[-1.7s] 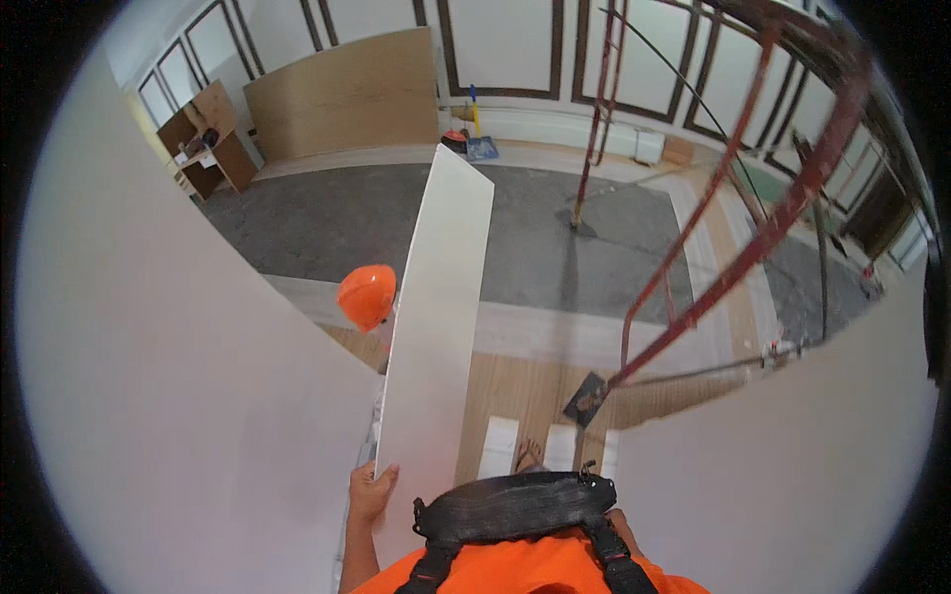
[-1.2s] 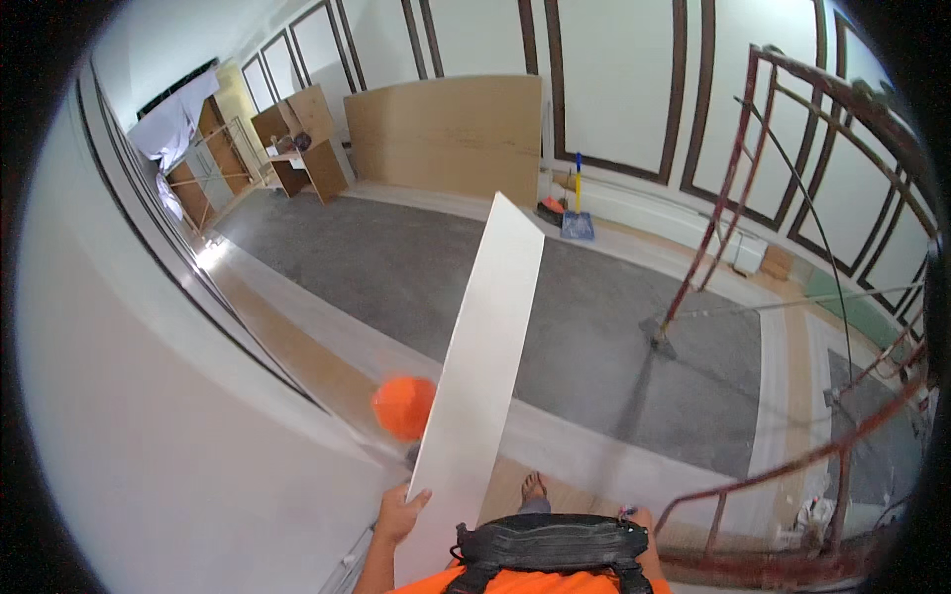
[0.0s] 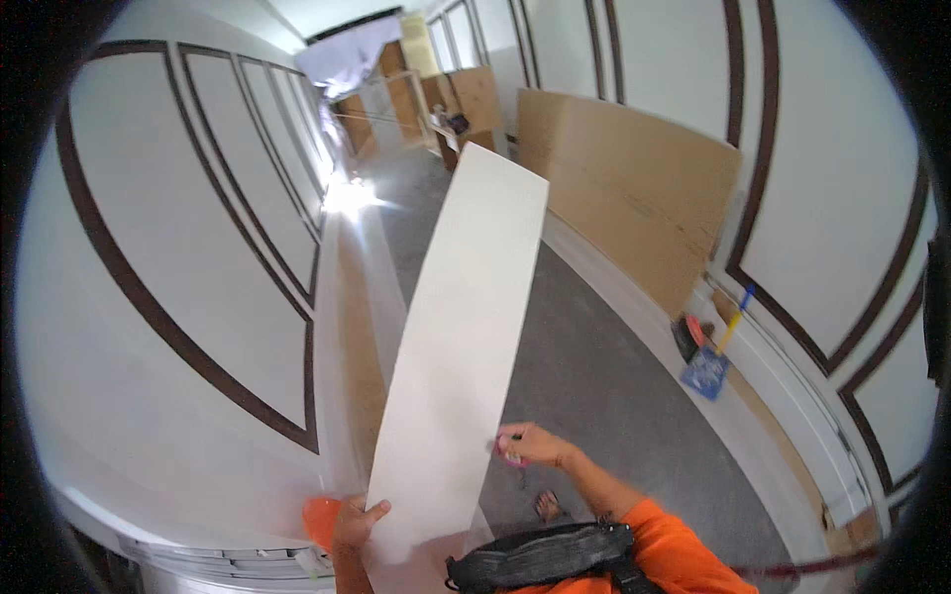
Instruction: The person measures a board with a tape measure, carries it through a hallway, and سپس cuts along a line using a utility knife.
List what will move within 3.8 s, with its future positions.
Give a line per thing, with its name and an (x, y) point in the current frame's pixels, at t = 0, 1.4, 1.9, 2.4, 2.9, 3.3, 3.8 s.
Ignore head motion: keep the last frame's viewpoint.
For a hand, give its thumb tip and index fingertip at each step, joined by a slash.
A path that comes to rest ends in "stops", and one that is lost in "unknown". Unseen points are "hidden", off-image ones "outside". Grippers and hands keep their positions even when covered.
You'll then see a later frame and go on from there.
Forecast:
long white gypsum board strip with brown back: (450, 379) (463, 517) (488, 591) (475, 570) (472, 537) (467, 481) (513, 491)
pink tape measure: (508, 443) hidden hidden (483, 435) hidden hidden hidden
left hand: (392, 501)/(389, 497) (482, 471)/(476, 486) (491, 531)/(494, 539) (498, 524)/(502, 517) (491, 530)/(509, 538) (470, 469)/(475, 479) (532, 488)/(539, 497)
right hand: (496, 442)/(488, 447) (500, 404)/(484, 406) (491, 476)/(476, 474) (488, 447)/(479, 448) (438, 455)/(431, 456) (454, 465)/(449, 467) (518, 488)/(510, 500)

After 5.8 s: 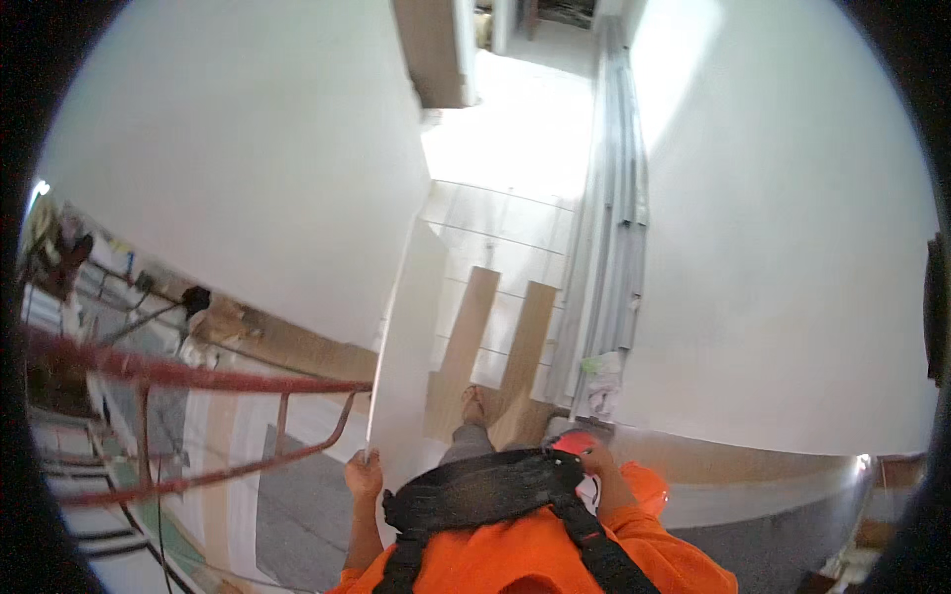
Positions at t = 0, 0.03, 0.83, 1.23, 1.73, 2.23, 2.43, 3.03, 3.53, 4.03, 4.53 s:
long white gypsum board strip with brown back: (398, 386) (404, 380) (438, 260) (469, 202) (485, 145) (498, 121) (502, 115) (507, 97) (511, 111) (504, 127) (493, 130)
pink tape measure: hidden hidden hidden hidden hidden (611, 96) (583, 74) (561, 69) (549, 88) (539, 93) (535, 89)
left hand: (375, 451)/(370, 459) (379, 441)/(375, 450) (424, 292)/(408, 304) (459, 227)/(447, 239) (482, 135)/(476, 144) (499, 109)/(499, 114) (501, 102)/(500, 108) (503, 83)/(502, 89) (502, 98)/(502, 103) (494, 118)/(493, 125) (478, 122)/(473, 130)
right hand: (575, 460)/(578, 455) (579, 462)/(584, 457) (607, 262)/(611, 267) (607, 212)/(610, 216) (623, 178)/(626, 181) (607, 98)/(610, 101) (578, 75)/(579, 76) (556, 69)/(556, 73) (544, 88)/(545, 91) (535, 93)/(537, 97) (531, 90)/(532, 93)

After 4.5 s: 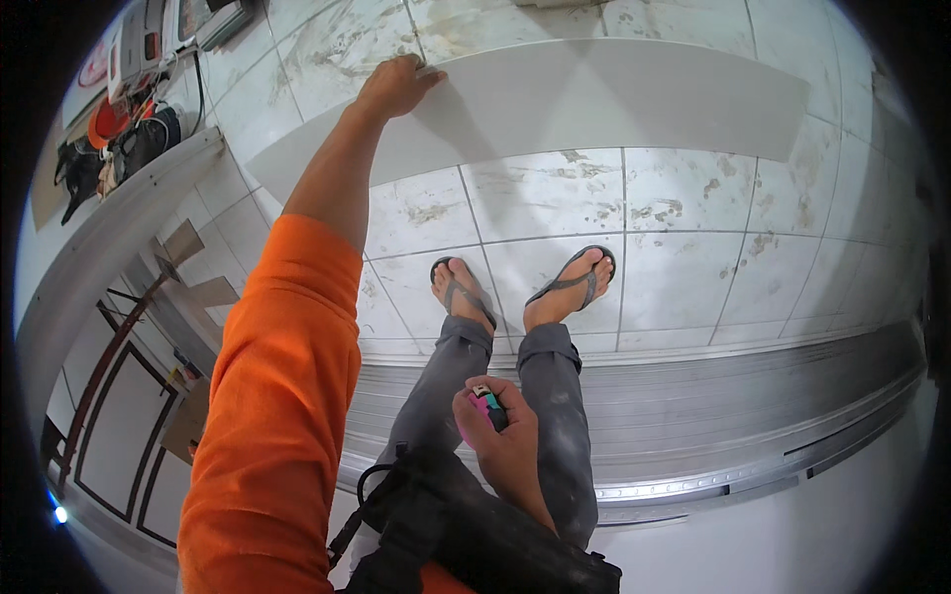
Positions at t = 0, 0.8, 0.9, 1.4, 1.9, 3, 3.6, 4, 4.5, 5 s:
long white gypsum board strip with brown back: (528, 101) (473, 95) (473, 95) (473, 95) hidden hidden hidden hidden hidden hidden
pink tape measure: (486, 405) (554, 466) (575, 481) hidden hidden (133, 357) (129, 382) (124, 368) (108, 346) (79, 302)
left hand: (443, 77)/(418, 78) (383, 434)/(386, 424) (360, 468)/(364, 464) (344, 487)/(379, 483) (246, 468)/(253, 460) (180, 436)/(187, 426) (128, 395)/(134, 387) (121, 367)/(126, 364) (108, 347)/(110, 345) (78, 301)/(81, 304)
right hand: (462, 401)/(467, 387) (537, 459)/(546, 437) (551, 480)/(566, 461) (336, 501)/(347, 468) (154, 319)/(167, 311) (138, 363)/(137, 358) (130, 387)/(129, 378) (106, 349)/(107, 344) (92, 310)/(94, 311) (65, 243)/(68, 240)

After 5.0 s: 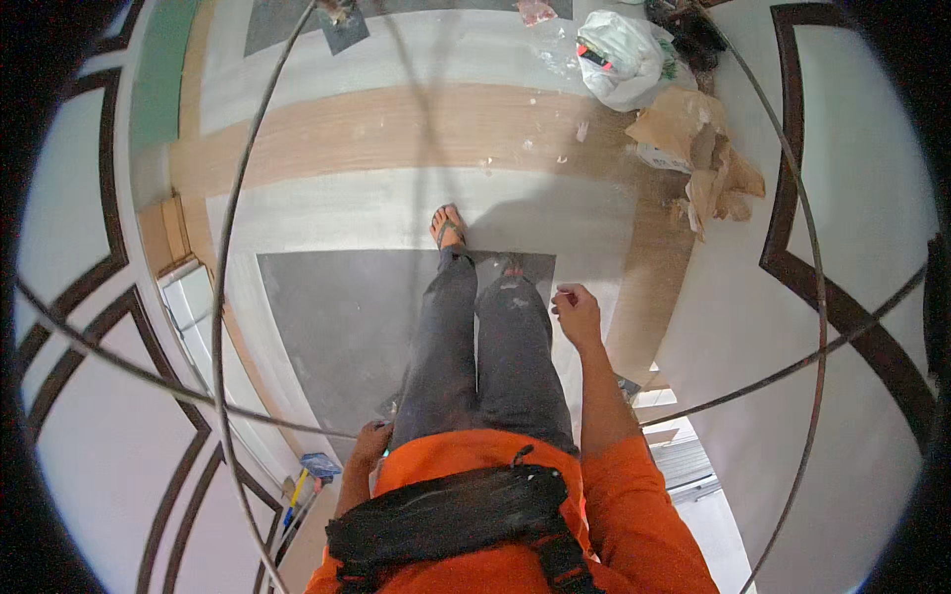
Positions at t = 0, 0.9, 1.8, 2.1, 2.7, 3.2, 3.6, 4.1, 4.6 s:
pink tape measure: (380, 426) hidden hidden hidden hidden hidden hidden (612, 404) hidden
red and black utility knife: (594, 56) (589, 57) (590, 185) (524, 299) (484, 393) (461, 444) (447, 474) (479, 513) (478, 537)
left hand: (393, 426)/(394, 432) (409, 324)/(404, 346) (320, 245)/(313, 256) (311, 183)/(302, 190) (339, 174)/(348, 165) (421, 253)/(426, 239) (450, 276)/(455, 266) (615, 410)/(614, 398) (554, 463)/(557, 452)
right hand: (556, 291)/(556, 287) (596, 75)/(592, 80) (572, 197)/(563, 221) (502, 302)/(494, 315) (464, 349)/(452, 352) (485, 407)/(471, 405) (453, 462)/(432, 448) (474, 510)/(471, 495) (472, 534)/(471, 526)

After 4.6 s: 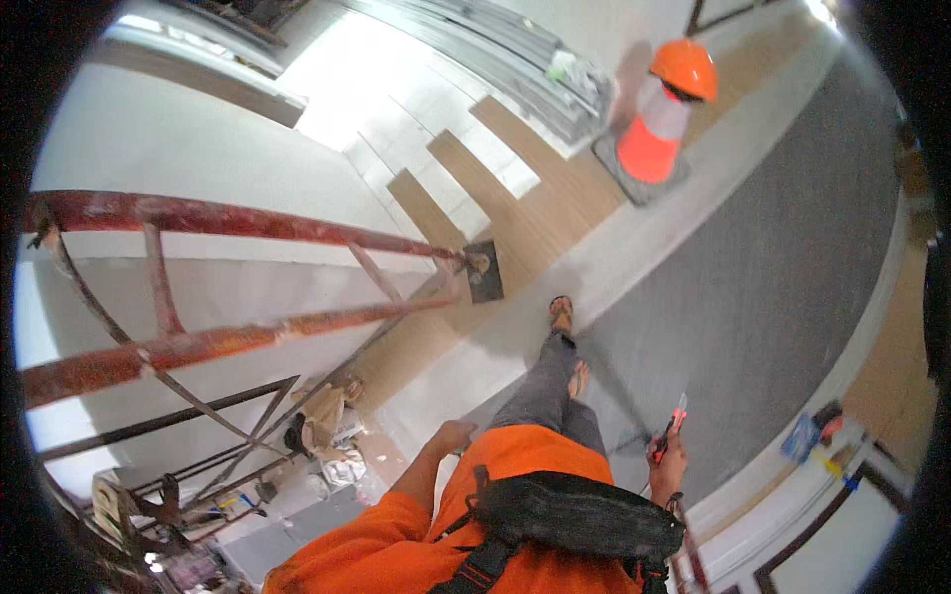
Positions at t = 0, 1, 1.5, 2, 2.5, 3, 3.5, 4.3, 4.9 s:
pink tape measure: hidden hidden hidden (331, 117) (423, 91) hidden hidden (377, 93) (388, 89)
red and black utility knife: (672, 428) hidden hidden hidden outside (324, 10) (308, 35) (319, 94) (309, 115)
left hand: (477, 438)/(474, 433) (511, 312)/(511, 322) (481, 222)/(488, 235) (323, 115)/(329, 125) (412, 89)/(425, 102) (326, 70)/(332, 72) (318, 13)/(327, 14) (372, 93)/(381, 95) (360, 100)/(368, 102)
right hand: (678, 429)/(666, 432) (682, 171)/(692, 177) (580, 105)/(602, 111) (506, 42)/(524, 46) outside/(415, 0) (325, 13)/(331, 10) (313, 28)/(309, 29) (321, 93)/(322, 91) (310, 114)/(312, 116)

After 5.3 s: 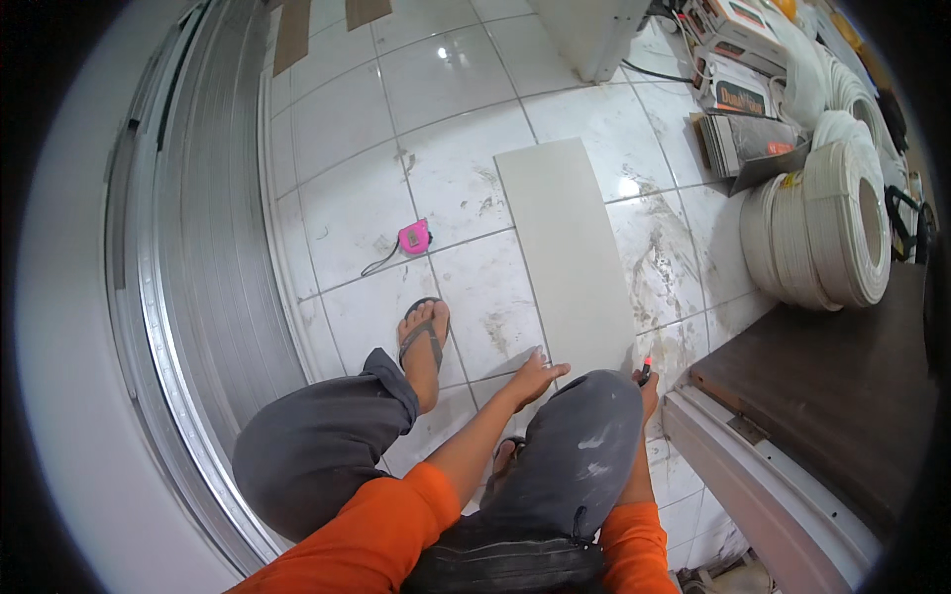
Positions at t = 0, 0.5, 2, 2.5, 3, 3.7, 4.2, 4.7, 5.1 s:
long white gypsum board strip with brown back: (587, 327) (594, 335) (562, 338) (556, 347) (561, 349) (573, 363) (577, 376) (609, 349) (600, 336)
red and black utility knife: (645, 371) (668, 376) (581, 486) (568, 486) (574, 486) (588, 510) (586, 514) (600, 490) hidden
left hand: (567, 365)/(542, 347) (575, 368)/(543, 343) (555, 293)/(562, 295) (540, 298)/(547, 304) (548, 298)/(554, 304) (567, 286)/(573, 291) (565, 276)/(567, 277) (577, 311)/(587, 303) (566, 344)/(577, 334)
right hand: (634, 370)/(640, 375) (658, 372)/(656, 378) (560, 482)/(579, 475) (554, 483)/(572, 471) (555, 485)/(574, 473) (580, 502)/(595, 499) (583, 512)/(596, 509) (598, 492)/(610, 490) (593, 485)/(604, 482)

